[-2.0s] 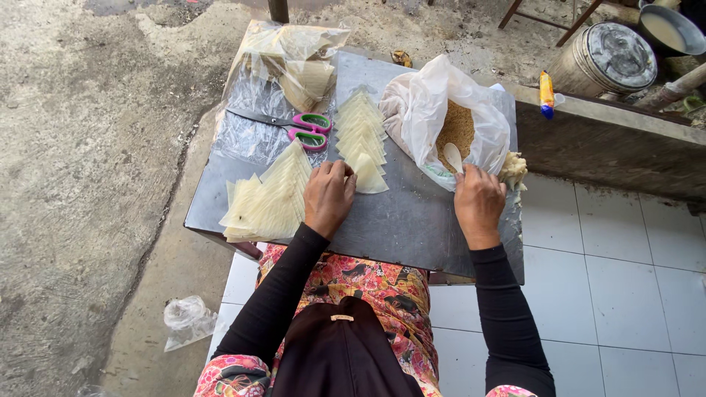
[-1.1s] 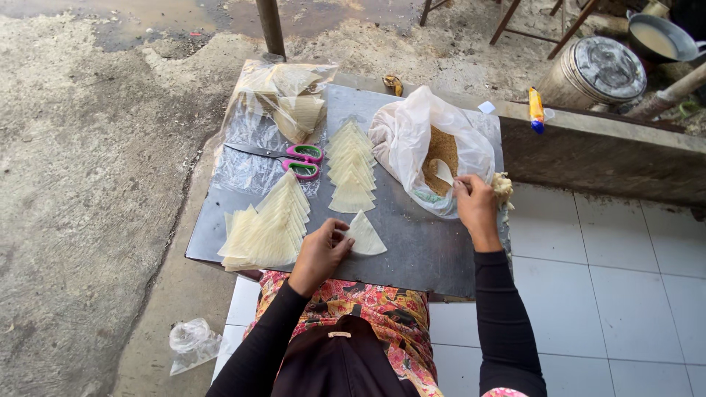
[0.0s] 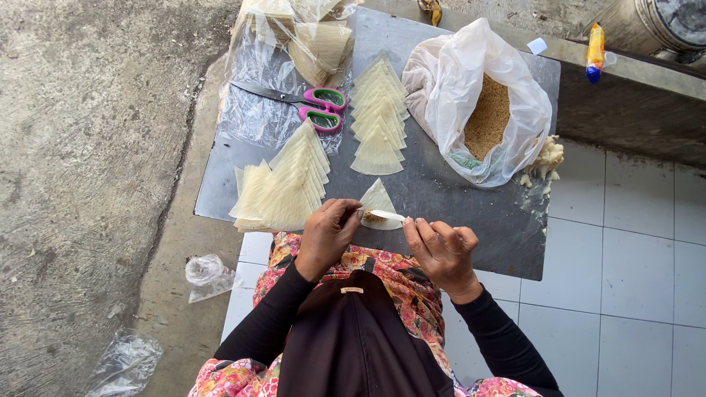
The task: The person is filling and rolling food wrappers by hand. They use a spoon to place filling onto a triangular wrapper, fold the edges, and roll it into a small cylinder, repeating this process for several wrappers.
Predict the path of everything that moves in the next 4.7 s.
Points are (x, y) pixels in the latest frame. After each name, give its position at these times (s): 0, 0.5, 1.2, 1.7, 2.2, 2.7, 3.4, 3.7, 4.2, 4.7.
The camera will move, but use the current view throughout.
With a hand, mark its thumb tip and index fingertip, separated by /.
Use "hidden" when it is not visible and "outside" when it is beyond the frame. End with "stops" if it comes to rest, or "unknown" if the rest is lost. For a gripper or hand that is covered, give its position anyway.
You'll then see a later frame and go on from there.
white plastic spoon: (389, 216) (503, 150) (480, 140) stops
left hand: (359, 213)/(357, 204) (357, 211)/(354, 203) (364, 216)/(362, 206) (366, 218)/(363, 207) (365, 218)/(364, 206) (366, 219)/(366, 205) (369, 232)/(368, 216) (369, 229)/(369, 213) (368, 219)/(368, 212) (372, 208)/(368, 194)
right hand: (410, 231)/(405, 223) (514, 167)/(517, 162) (395, 239)/(401, 222) (393, 230)/(399, 220) (396, 227)/(395, 217) (377, 225)/(381, 214) (376, 232)/(374, 216) (377, 231)/(376, 216) (380, 219)/(379, 210) (380, 212)/(381, 200)

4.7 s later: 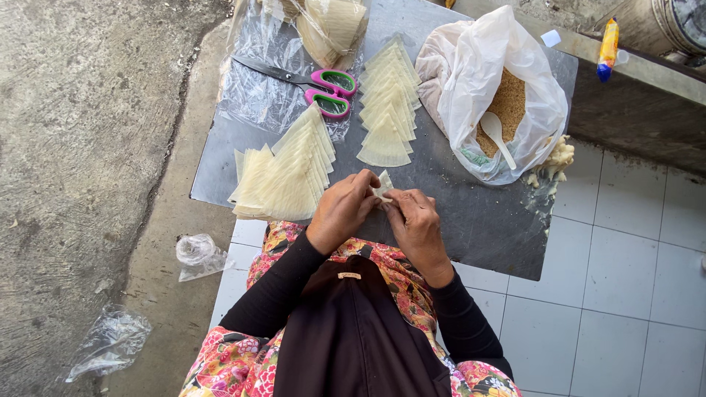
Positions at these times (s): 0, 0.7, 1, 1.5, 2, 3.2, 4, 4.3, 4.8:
pale triangular food wrapper: (384, 189) (382, 188) (382, 190) (383, 185) (383, 185) (379, 177) (383, 174) (385, 169) (388, 176)
left hand: (377, 200)/(374, 185) (372, 204)/(371, 198) (373, 202)/(367, 187) (374, 197)/(370, 191) (375, 197)/(371, 190) (376, 186)/(377, 174) (375, 175)/(376, 168) (374, 173)/(376, 163) (382, 178)/(376, 170)
right hand: (385, 205)/(388, 193) (383, 206)/(384, 197) (379, 210)/(382, 201) (379, 206)/(382, 194) (385, 199)/(384, 190) (392, 196)/(386, 170) (394, 177)/(392, 167) (393, 181)/(390, 166) (389, 184)/(394, 170)

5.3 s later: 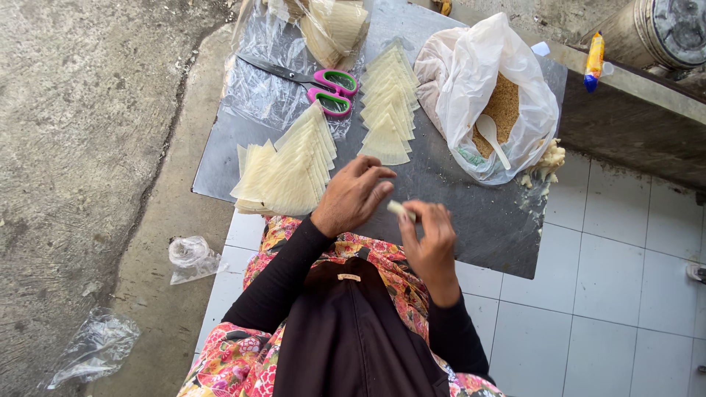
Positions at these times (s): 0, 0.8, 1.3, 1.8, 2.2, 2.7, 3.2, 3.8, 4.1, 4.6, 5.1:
white plastic spoon: (491, 138) (491, 138) (491, 138) (489, 143) (494, 143) (498, 145) (419, 195) (390, 205) (418, 193) (486, 136) (486, 136)
pale triangular food wrapper: (400, 210) (368, 257) hidden hidden hidden hidden hidden hidden hidden hidden hidden
pale triangular food wrapper: (384, 147) (384, 147) (385, 152) (400, 158) (402, 191) (386, 199) stops
left hand: (389, 183)/(386, 172) (366, 160)/(360, 155) (368, 159)/(360, 151) (404, 158)/(400, 151) (388, 196)/(383, 182) (369, 202)/(365, 192) (366, 204)/(364, 197) (362, 202)/(360, 195) (361, 200)/(361, 191) (362, 207)/(363, 197) (368, 212)/(368, 201)
right hand: (403, 217)/(407, 209) (372, 257)/(374, 247) (376, 281)/(369, 264) (496, 165)/(508, 153) (503, 164)/(508, 156) (511, 161)/(512, 157) (442, 208)/(440, 204) (414, 219)/(411, 213) (439, 216)/(444, 206) (483, 192)/(489, 176) (401, 223)/(400, 211)

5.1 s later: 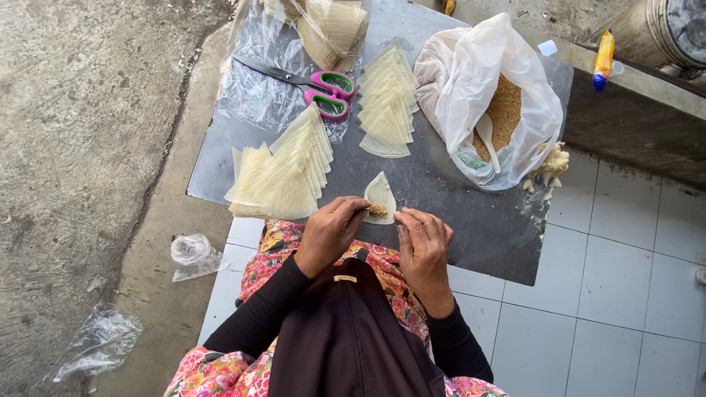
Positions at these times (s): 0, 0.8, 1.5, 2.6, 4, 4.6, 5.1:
pale triangular food wrapper: (379, 201) (376, 197) (379, 191) stops
left hand: (365, 214)/(365, 203) (370, 216)/(370, 201) (373, 227)/(375, 207) (374, 202)/(372, 191) (371, 208)/(370, 200) (370, 201)/(366, 192) (373, 199)/(368, 193)
right hand: (399, 226)/(398, 213) (381, 216)/(386, 205) (383, 225)/(381, 210) (385, 203)/(385, 194) (382, 207)/(382, 199) (379, 207)/(380, 197) (379, 203)/(380, 191)

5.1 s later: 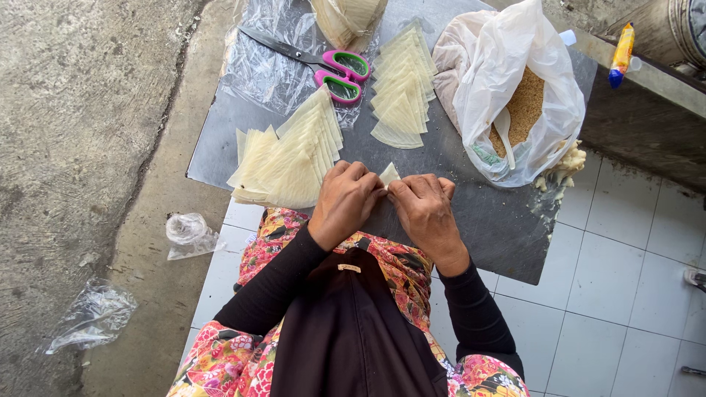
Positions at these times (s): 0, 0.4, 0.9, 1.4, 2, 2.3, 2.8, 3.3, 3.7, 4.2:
white plastic spoon: (504, 132) (504, 132) (504, 132) (504, 132) (504, 132) (504, 132) (504, 132) (505, 130) (506, 126) (500, 150)
pale triangular food wrapper: (388, 179) (389, 175) (387, 175) (389, 158) (394, 174) (384, 272) hidden hidden hidden hidden
pale triangular food wrapper: (397, 130) (397, 130) (397, 130) (397, 130) (397, 130) (397, 130) (407, 139) (405, 185) (385, 201) (383, 201)
left hand: (382, 192)/(377, 185) (381, 184)/(379, 176) (374, 178)/(374, 167) (376, 179)/(375, 167) (374, 178)/(375, 167) (379, 170)/(373, 157) (389, 147)/(378, 142) (390, 191)/(384, 184) (373, 203)/(364, 187) (368, 200)/(363, 190)
right hand: (388, 197)/(390, 185) (392, 187)/(390, 176) (397, 189)/(394, 171) (414, 171)/(400, 134) (401, 184)/(404, 175) (391, 275)/(388, 261) (383, 267)/(380, 247) (511, 165)/(521, 154) (506, 159)/(517, 149) (515, 175)/(517, 171)

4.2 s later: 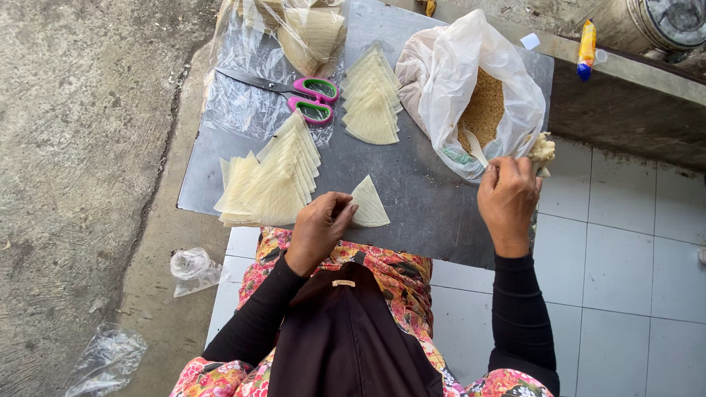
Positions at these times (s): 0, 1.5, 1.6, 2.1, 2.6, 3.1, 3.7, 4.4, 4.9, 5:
white plastic spoon: (475, 148) (375, 208) (379, 207) (502, 141) (475, 132) stops
left hand: (354, 206)/(349, 198) (347, 202)/(345, 193) (346, 201)/(345, 193) (348, 204)/(347, 194) (358, 210)/(356, 200) (359, 213)/(357, 201) (359, 213)/(358, 201) (364, 227)/(364, 211) stops
right hand: (492, 169)/(494, 165) (410, 221)/(401, 219) (415, 221)/(406, 219) (520, 177)/(520, 170) (413, 224)/(417, 209) (389, 221)/(393, 215) (372, 217)/(375, 206) (372, 229)/(372, 211) (371, 225)/(371, 211) (376, 221)/(371, 210)

